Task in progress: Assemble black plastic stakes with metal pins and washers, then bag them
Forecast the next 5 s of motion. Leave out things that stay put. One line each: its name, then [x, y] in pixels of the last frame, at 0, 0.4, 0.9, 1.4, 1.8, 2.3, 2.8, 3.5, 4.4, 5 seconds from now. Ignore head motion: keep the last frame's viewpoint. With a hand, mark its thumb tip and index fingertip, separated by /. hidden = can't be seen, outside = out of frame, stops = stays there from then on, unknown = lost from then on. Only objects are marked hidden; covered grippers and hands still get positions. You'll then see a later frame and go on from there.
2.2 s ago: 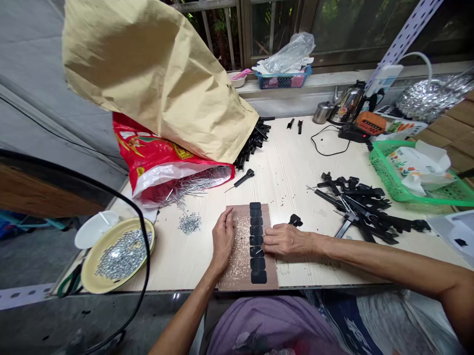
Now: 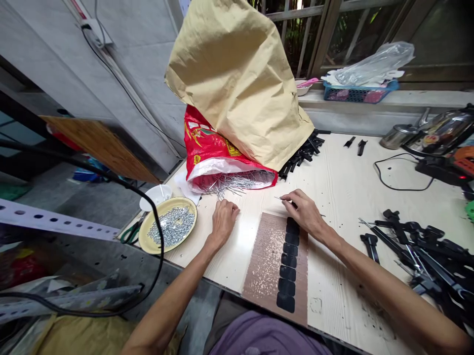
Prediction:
black plastic stake with pin: [296, 204] [299, 228] [310, 238] [313, 241] [317, 247] [327, 246] [323, 250] [326, 249] [328, 249] [339, 239]
left hand: [239, 210]/[239, 211] [268, 212]/[265, 214] [275, 219]/[271, 216] [277, 223]/[273, 224] [281, 229]/[277, 229] [286, 232]/[279, 231] [284, 230]/[279, 231] [288, 231]/[282, 233] [292, 233]/[287, 236] [282, 222]/[283, 219]
right hand: [285, 202]/[280, 199] [280, 222]/[269, 213] [286, 227]/[279, 222] [287, 230]/[285, 230] [290, 234]/[289, 232] [294, 235]/[294, 237] [293, 236]/[292, 237] [296, 237]/[294, 239] [301, 240]/[295, 239] [312, 234]/[307, 233]

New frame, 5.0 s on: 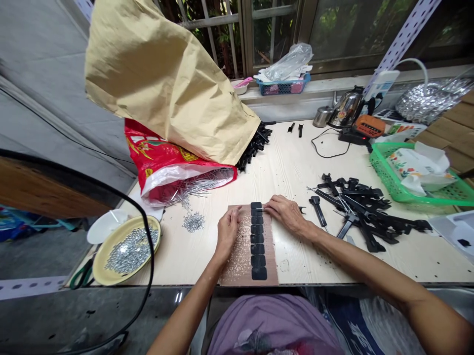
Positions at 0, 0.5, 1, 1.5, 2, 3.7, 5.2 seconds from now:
black plastic stake with pin: [287, 209] [287, 233] [288, 211] [326, 199] [334, 199] hidden hidden
bunch of black stakes with pins: [363, 207] [363, 207] [363, 207] [363, 207] [363, 207] [350, 198] [416, 244]
left hand: [239, 209]/[243, 207] [237, 211]/[238, 205] [235, 211]/[237, 205] [234, 211]/[236, 205] [236, 210]/[238, 204] [316, 202]/[314, 196] outside/[465, 254]
right hand: [267, 212]/[265, 213] [265, 223]/[264, 228] [269, 220]/[266, 221] [307, 204]/[305, 206] [316, 197]/[314, 199] [353, 187]/[352, 174] outside

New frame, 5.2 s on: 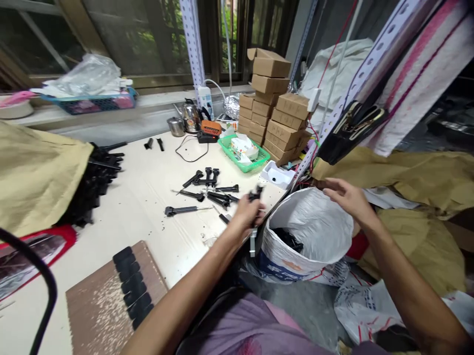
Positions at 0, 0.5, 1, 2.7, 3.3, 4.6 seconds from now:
bunch of black stakes with pins: [254, 202] [290, 240] stops
handful of black stakes with pins: [215, 199] [215, 199] [211, 200] [299, 224] hidden hidden
few black stakes with pins: [206, 178] [206, 178] [206, 178] [206, 178] [192, 182] hidden
left hand: [264, 202]/[261, 197] [190, 210]/[196, 201] [184, 208]/[186, 199] [268, 195]/[255, 178] [181, 198]/[183, 195] [277, 226]/[272, 219]
right hand: [327, 191]/[326, 180] [258, 200]/[253, 189] [232, 193]/[229, 191] [329, 199]/[332, 185] [203, 183]/[195, 179] [323, 219]/[319, 208]

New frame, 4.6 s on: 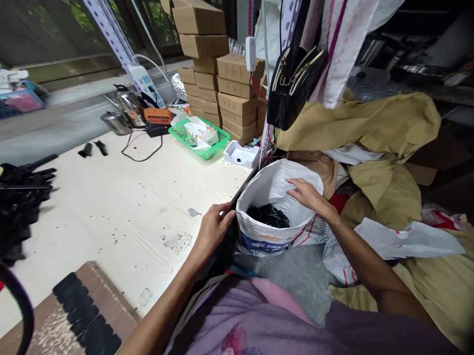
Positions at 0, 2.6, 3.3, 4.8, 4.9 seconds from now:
heap of bare black stakes: [21, 205] outside [36, 207] [20, 211] [20, 211]
bundle of bare black stakes: hidden hidden hidden [22, 258] [40, 257]
left hand: [234, 211]/[232, 204] outside [38, 246]/[19, 240] [46, 249]/[57, 250] [46, 254]/[55, 257]

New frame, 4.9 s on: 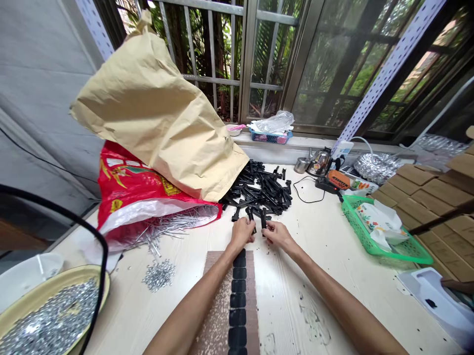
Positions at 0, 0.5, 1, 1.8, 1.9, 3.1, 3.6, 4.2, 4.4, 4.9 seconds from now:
bundle of bare black stakes: [251, 221] [228, 226] [225, 232] [209, 226] [208, 224] [144, 272] [172, 261] [151, 266] [156, 264] [168, 263]
thin metal pin: hidden hidden hidden hidden hidden [196, 227] [182, 256] hidden hidden hidden
thin metal pin: hidden hidden hidden hidden hidden hidden hidden hidden [192, 225] [175, 230]
left hand: [254, 222]/[254, 227] [241, 224]/[237, 224] [231, 222]/[234, 224] [227, 227]/[224, 225] [224, 227]/[220, 226] [168, 266]/[167, 264] [192, 265]/[190, 259] [174, 269]/[175, 263] [177, 266]/[176, 266] [186, 268]/[187, 262]
right hand: [264, 230]/[263, 232] [247, 224]/[246, 221] [240, 231]/[231, 224] [236, 221]/[225, 215] [239, 215]/[231, 214] [201, 230]/[199, 232] [185, 255]/[189, 253] [188, 226]/[193, 227] [194, 230]/[192, 225] [178, 225]/[185, 203]

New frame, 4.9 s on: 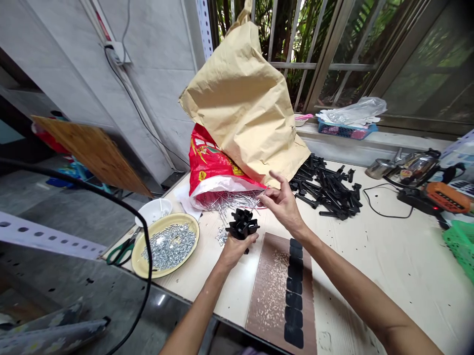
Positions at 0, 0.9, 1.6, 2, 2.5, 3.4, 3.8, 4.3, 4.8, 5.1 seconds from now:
bundle of bare black stakes: [242, 226] [240, 224] [245, 219] [251, 222] [239, 227] [239, 214] [240, 215] [231, 218] [236, 212] [234, 212]
thin metal pin: hidden hidden [264, 190] [256, 201] hidden hidden hidden hidden hidden hidden
left hand: [257, 235]/[255, 231] [256, 232]/[254, 227] [259, 229]/[257, 227] [265, 234]/[265, 227] [255, 230]/[250, 217] [253, 223]/[250, 220] [255, 224]/[251, 222] [246, 219]/[243, 217] [249, 218]/[246, 218] [249, 217]/[244, 220]
right hand: [262, 197]/[266, 179] [254, 199]/[251, 197] [268, 187]/[269, 173] [259, 195]/[257, 187] [252, 197]/[252, 198] [256, 196]/[263, 172] [251, 204]/[251, 191] [254, 197]/[254, 200] [259, 201]/[257, 201] [277, 205]/[275, 204]

